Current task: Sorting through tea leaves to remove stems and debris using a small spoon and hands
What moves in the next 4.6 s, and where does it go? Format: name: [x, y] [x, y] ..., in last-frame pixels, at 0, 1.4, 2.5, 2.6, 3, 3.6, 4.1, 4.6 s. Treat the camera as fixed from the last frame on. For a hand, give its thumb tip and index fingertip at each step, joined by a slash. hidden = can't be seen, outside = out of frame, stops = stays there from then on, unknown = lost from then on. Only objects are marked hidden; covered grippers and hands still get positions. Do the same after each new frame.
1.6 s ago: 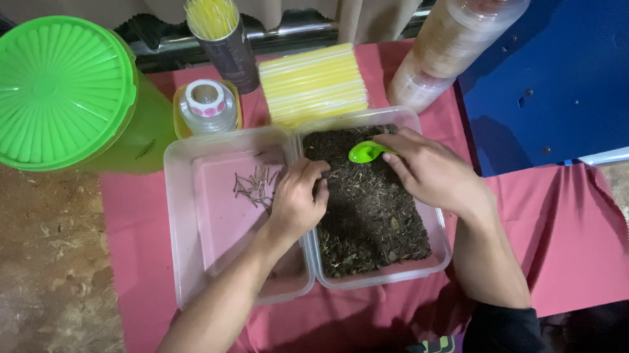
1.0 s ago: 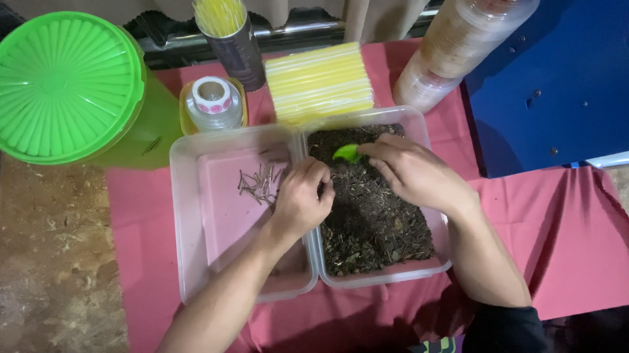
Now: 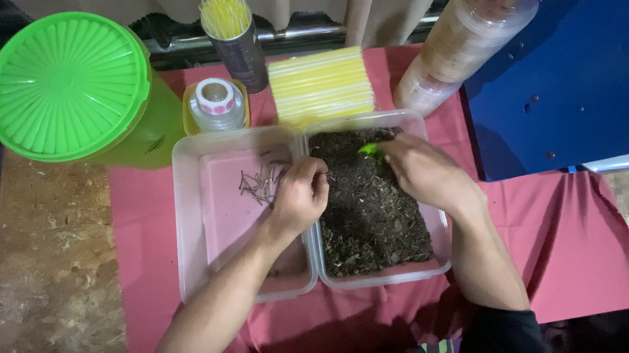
small green plastic spoon: [372, 149] [383, 160] [372, 160] [374, 159] [378, 152] [377, 159] [370, 163] [366, 164]
right hand: [386, 160]/[370, 153] [385, 152]/[376, 165] [384, 155]/[371, 153] [388, 154]/[375, 152] [398, 149]/[384, 145] [394, 154]/[385, 154] [389, 155]/[379, 156] [380, 157]/[372, 157]

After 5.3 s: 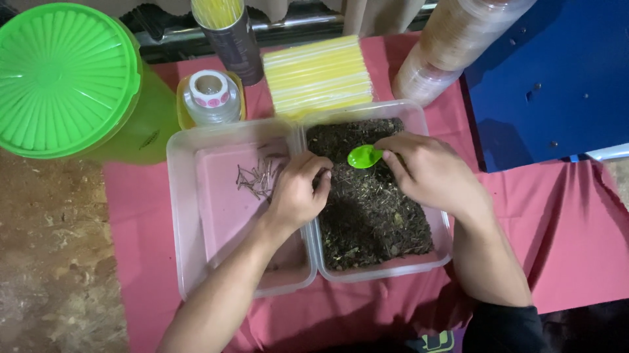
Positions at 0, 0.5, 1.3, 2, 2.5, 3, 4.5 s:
small green plastic spoon: [368, 156] [361, 167] [363, 167] [364, 164] [360, 155] [358, 162] [392, 162]
left hand: [326, 170]/[331, 167] [337, 183]/[335, 175] [338, 180]/[334, 178] [335, 178]/[331, 182] [333, 172]/[330, 175] [288, 182]/[283, 179] [323, 172]/[313, 176]
right hand: [384, 150]/[376, 151] [379, 158]/[370, 159] [383, 155]/[366, 158] [385, 152]/[368, 151] [378, 155]/[367, 151] [378, 159]/[366, 152] [401, 159]/[397, 156]

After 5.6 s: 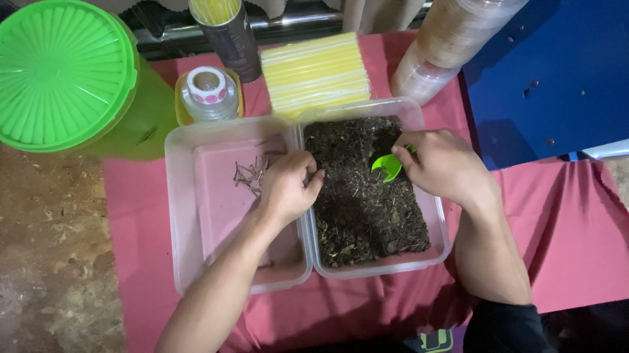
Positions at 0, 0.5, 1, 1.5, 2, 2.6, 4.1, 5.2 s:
small green plastic spoon: [390, 165] [375, 169] [358, 160] [370, 152] [357, 159] [351, 163] [367, 155] [365, 158]
left hand: [323, 174]/[311, 174] [323, 174]/[311, 174] [314, 160]/[311, 171] [319, 165]/[321, 158] [326, 166]/[330, 163] [325, 162]/[327, 164] [311, 151]/[315, 152] [311, 174]/[312, 174]
right hand: [399, 149]/[397, 155] [380, 156]/[378, 170] [378, 150]/[366, 152] [388, 150]/[379, 143] [371, 150]/[365, 148] [372, 153]/[361, 153] [382, 143]/[377, 139] [380, 153]/[373, 146]

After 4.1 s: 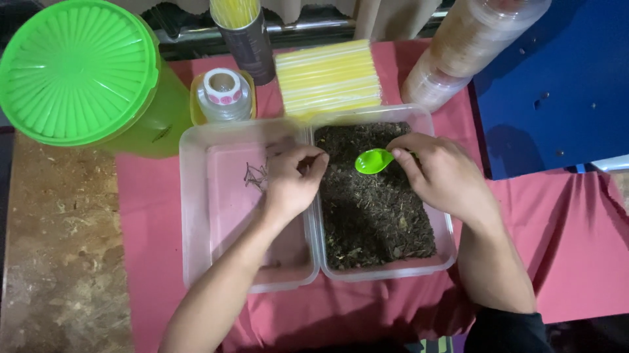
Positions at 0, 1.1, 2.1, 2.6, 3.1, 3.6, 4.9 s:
small green plastic spoon: [377, 160] [376, 163] [378, 169] [379, 169] [376, 171] [365, 174] [379, 154]
left hand: [321, 154]/[326, 155] [320, 177]/[321, 177] [336, 178]/[338, 178] [336, 183]/[338, 180] [335, 180]/[338, 181] [351, 188]/[335, 185] [337, 173]/[339, 173]
right hand: [394, 149]/[388, 145] [391, 159]/[384, 152] [395, 154]/[388, 157] [395, 149]/[392, 157] [395, 149]/[387, 159] [385, 152]/[376, 162] [386, 154]/[379, 147]

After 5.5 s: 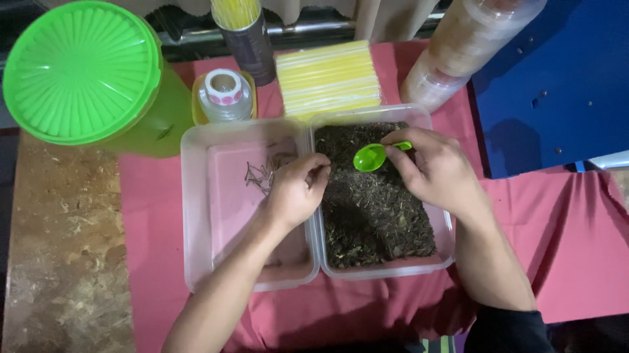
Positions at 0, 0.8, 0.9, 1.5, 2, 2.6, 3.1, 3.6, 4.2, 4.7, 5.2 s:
small green plastic spoon: [374, 156] [382, 160] [388, 150] [404, 134] [400, 148] [398, 158] [387, 156] [402, 165] [387, 159] [371, 158] [401, 155]
left hand: [330, 167]/[329, 163] [303, 182]/[302, 180] [318, 177]/[314, 180] [335, 175]/[327, 172] [332, 174]/[329, 176] [330, 173]/[333, 166] [330, 172]/[330, 165] [331, 172]/[333, 167] stops
right hand: [389, 150]/[383, 141] [388, 154]/[382, 146] [394, 149]/[390, 139] [412, 140]/[404, 130] [407, 148]/[403, 141] [404, 156]/[400, 158] [402, 170]/[392, 167] [397, 172]/[403, 180] [395, 158]/[387, 155] [388, 164]/[379, 162] [407, 155]/[407, 153]

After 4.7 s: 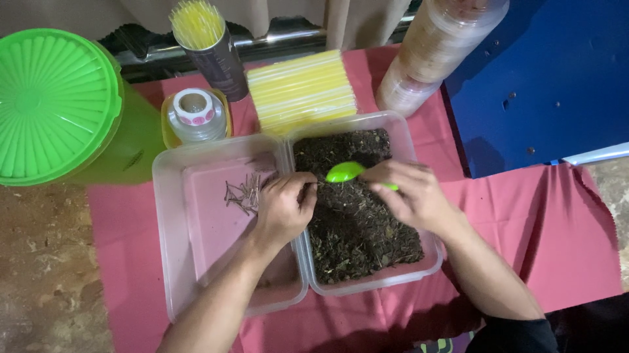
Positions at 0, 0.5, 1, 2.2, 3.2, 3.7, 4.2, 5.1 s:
small green plastic spoon: [350, 173] [380, 165] [373, 183] [350, 187] [363, 171] [356, 173] [365, 181] [364, 171]
right hand: [367, 178]/[358, 176] [386, 165]/[387, 162] [365, 181]/[367, 189] [368, 195]/[353, 194] [368, 169]/[362, 164] [364, 172]/[356, 168] [375, 172]/[366, 174] [376, 180]/[369, 175]

